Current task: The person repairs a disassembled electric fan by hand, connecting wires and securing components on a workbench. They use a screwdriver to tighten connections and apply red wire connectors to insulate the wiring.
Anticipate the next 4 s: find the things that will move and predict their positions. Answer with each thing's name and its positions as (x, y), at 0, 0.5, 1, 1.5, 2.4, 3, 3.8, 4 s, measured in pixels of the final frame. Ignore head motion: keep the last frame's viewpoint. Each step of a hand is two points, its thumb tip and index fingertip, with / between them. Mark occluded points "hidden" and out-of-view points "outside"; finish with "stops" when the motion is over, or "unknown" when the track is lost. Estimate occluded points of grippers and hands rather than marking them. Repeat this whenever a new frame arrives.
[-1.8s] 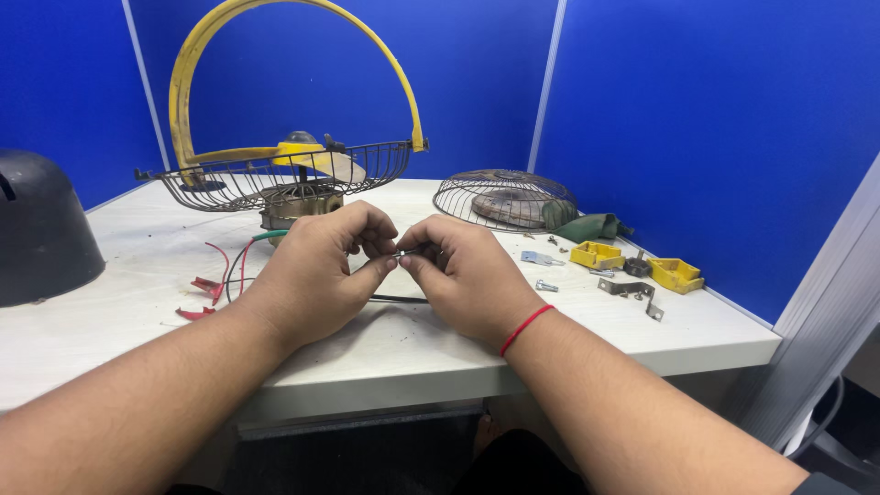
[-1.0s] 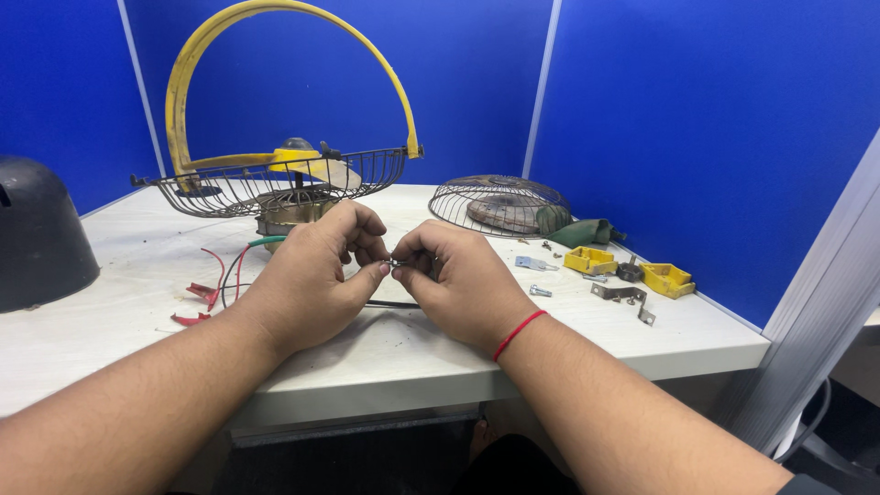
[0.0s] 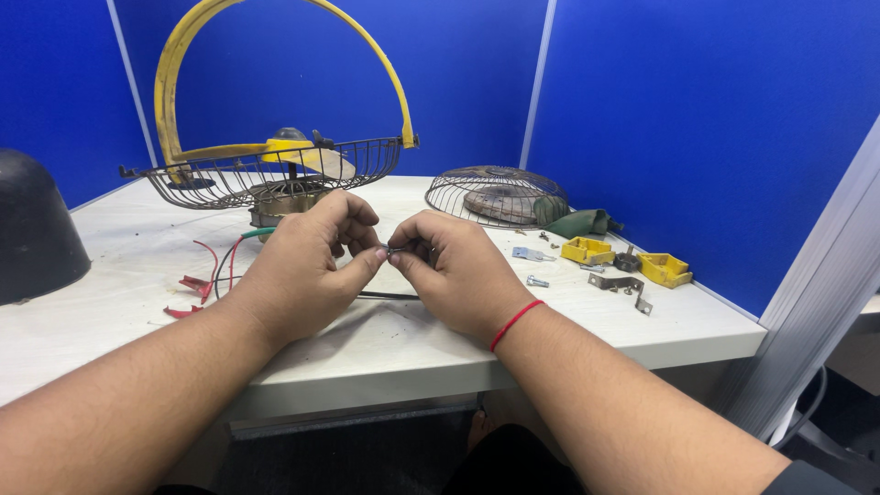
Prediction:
left hand: (380, 258)/(371, 226) (380, 255)/(373, 228) (382, 259)/(376, 234) (382, 260)/(381, 252) (391, 261)/(388, 252) (393, 260)/(390, 251) (393, 261)/(393, 252) (386, 255)/(385, 246)
right hand: (391, 261)/(392, 256) (391, 258)/(392, 253) (391, 256)/(393, 255) (391, 260)/(393, 258) (397, 261)/(403, 260) (402, 260)/(406, 258) (407, 254)/(408, 261) (403, 247)/(401, 249)

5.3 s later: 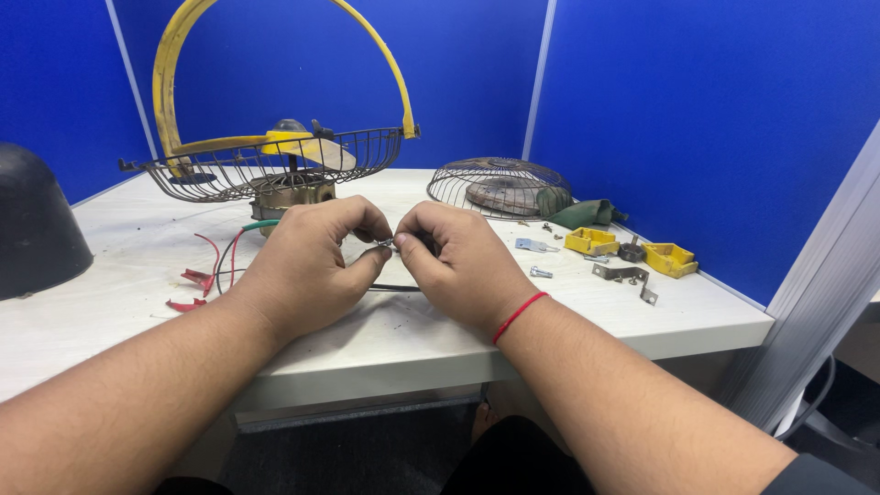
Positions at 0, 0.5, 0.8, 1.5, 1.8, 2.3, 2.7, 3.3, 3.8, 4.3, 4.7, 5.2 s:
small silver bolt with nut: (389, 243) (395, 240) (390, 243) (388, 241) (393, 240) (392, 240) (390, 243) (397, 232) (399, 236) (400, 238) (401, 231) (407, 226)
left hand: (380, 260)/(379, 240) (391, 248)/(390, 240) (391, 254)/(387, 226) (396, 250)/(393, 242) (388, 247)/(386, 239) (390, 251)/(378, 237) (392, 253)/(387, 237) (387, 238)/(385, 232) (387, 240)/(386, 237) (389, 243)/(388, 239) (362, 189)/(389, 203) (230, 143)/(356, 181)

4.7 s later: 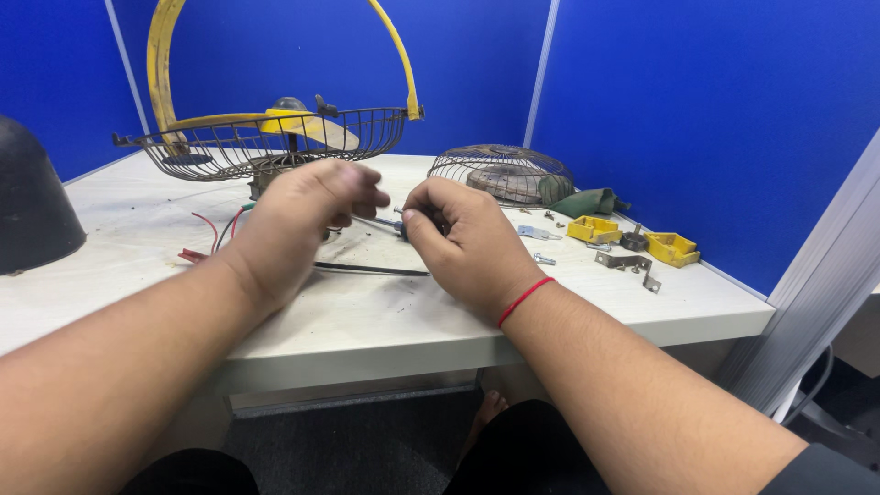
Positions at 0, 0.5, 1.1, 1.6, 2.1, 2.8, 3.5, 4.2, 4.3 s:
small silver bolt with nut: (400, 212) (406, 207) (396, 220) (397, 221) (395, 222) (398, 227) (393, 232) stops
left hand: (360, 167)/(388, 183) (221, 115)/(353, 160) (392, 227)/(394, 226) (385, 232)/(386, 231) (386, 228)/(384, 230) (386, 231)/(386, 235) (381, 234)/(383, 235) (375, 235)/(379, 227) (377, 237)/(381, 227)
right hand: (408, 216)/(406, 224) (410, 217)/(413, 220) (399, 230)/(403, 229) (401, 234)/(402, 229) (399, 233)/(406, 227) (398, 237)/(405, 232) (397, 245)/(403, 245) (392, 247)/(396, 238) (391, 247)/(397, 240)

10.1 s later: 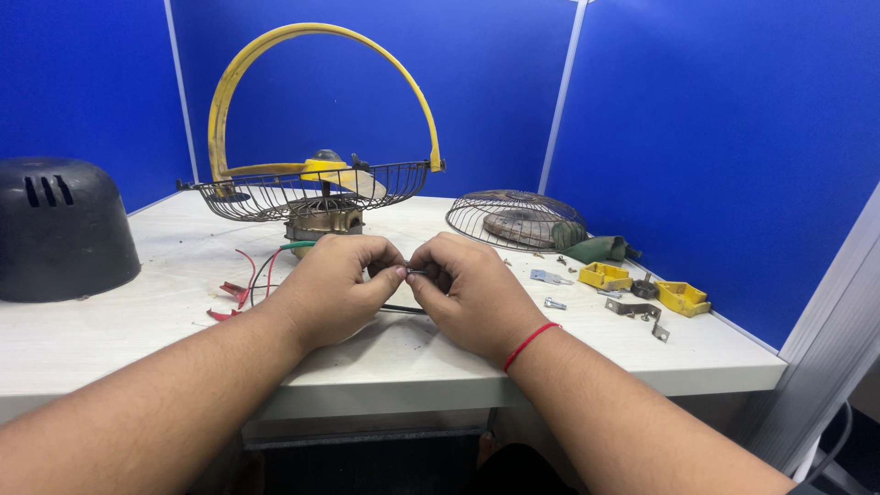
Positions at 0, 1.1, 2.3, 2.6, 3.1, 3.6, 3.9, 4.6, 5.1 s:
small silver bolt with nut: (411, 271) (423, 274) (416, 266) (416, 265) (415, 262) (591, 236) (551, 301) (543, 308) (543, 308)
left hand: (401, 276)/(400, 277) (408, 288)/(403, 252) (412, 275)/(406, 266) (404, 269)/(398, 273) (408, 274)/(402, 267) (407, 276)/(398, 270) (405, 277)/(395, 269) (404, 267)/(396, 263) (257, 281)/(242, 252)
right hand: (410, 281)/(414, 277) (421, 290)/(428, 285) (417, 275)/(416, 273) (416, 276)/(417, 275) (422, 272)/(421, 271) (587, 241)/(577, 229) (560, 312)/(559, 299) (557, 312)/(556, 293) (550, 308)/(555, 284)

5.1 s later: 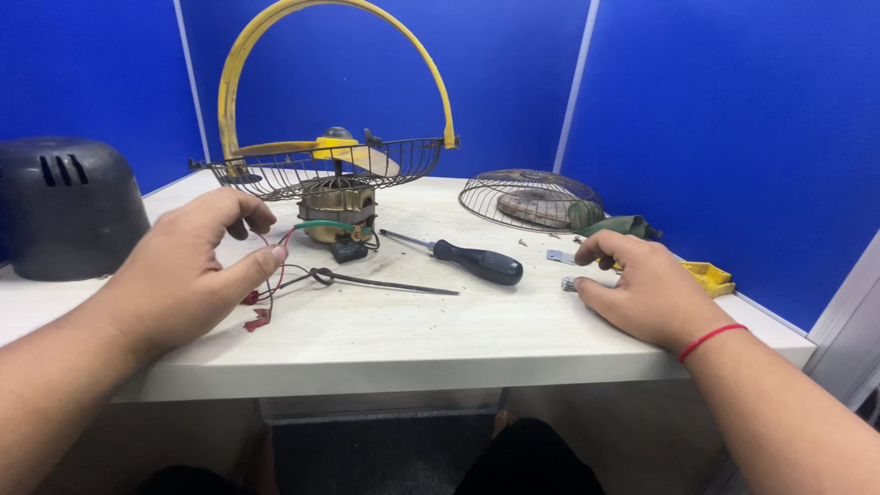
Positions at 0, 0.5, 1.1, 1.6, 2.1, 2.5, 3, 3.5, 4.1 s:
knotted black sleeved wire: (352, 281) (352, 281) (352, 281) (352, 281) (352, 281) (338, 286) (318, 262) (317, 255) (308, 253)
left hand: (281, 254)/(266, 227) (259, 266)/(258, 219) (201, 213)/(207, 202) (202, 206)/(209, 202) (265, 263)/(259, 232) (244, 238)/(262, 245) (280, 280)/(303, 257) (283, 271)/(305, 252) (292, 260)/(309, 253)
right hand: (577, 285)/(582, 260) (573, 274)/(584, 259) (571, 276)/(581, 265) (571, 276)/(580, 265) (560, 264)/(565, 253) (367, 284)/(373, 278) (343, 269)/(347, 274) (340, 265)/(343, 265) (324, 261)/(330, 249)

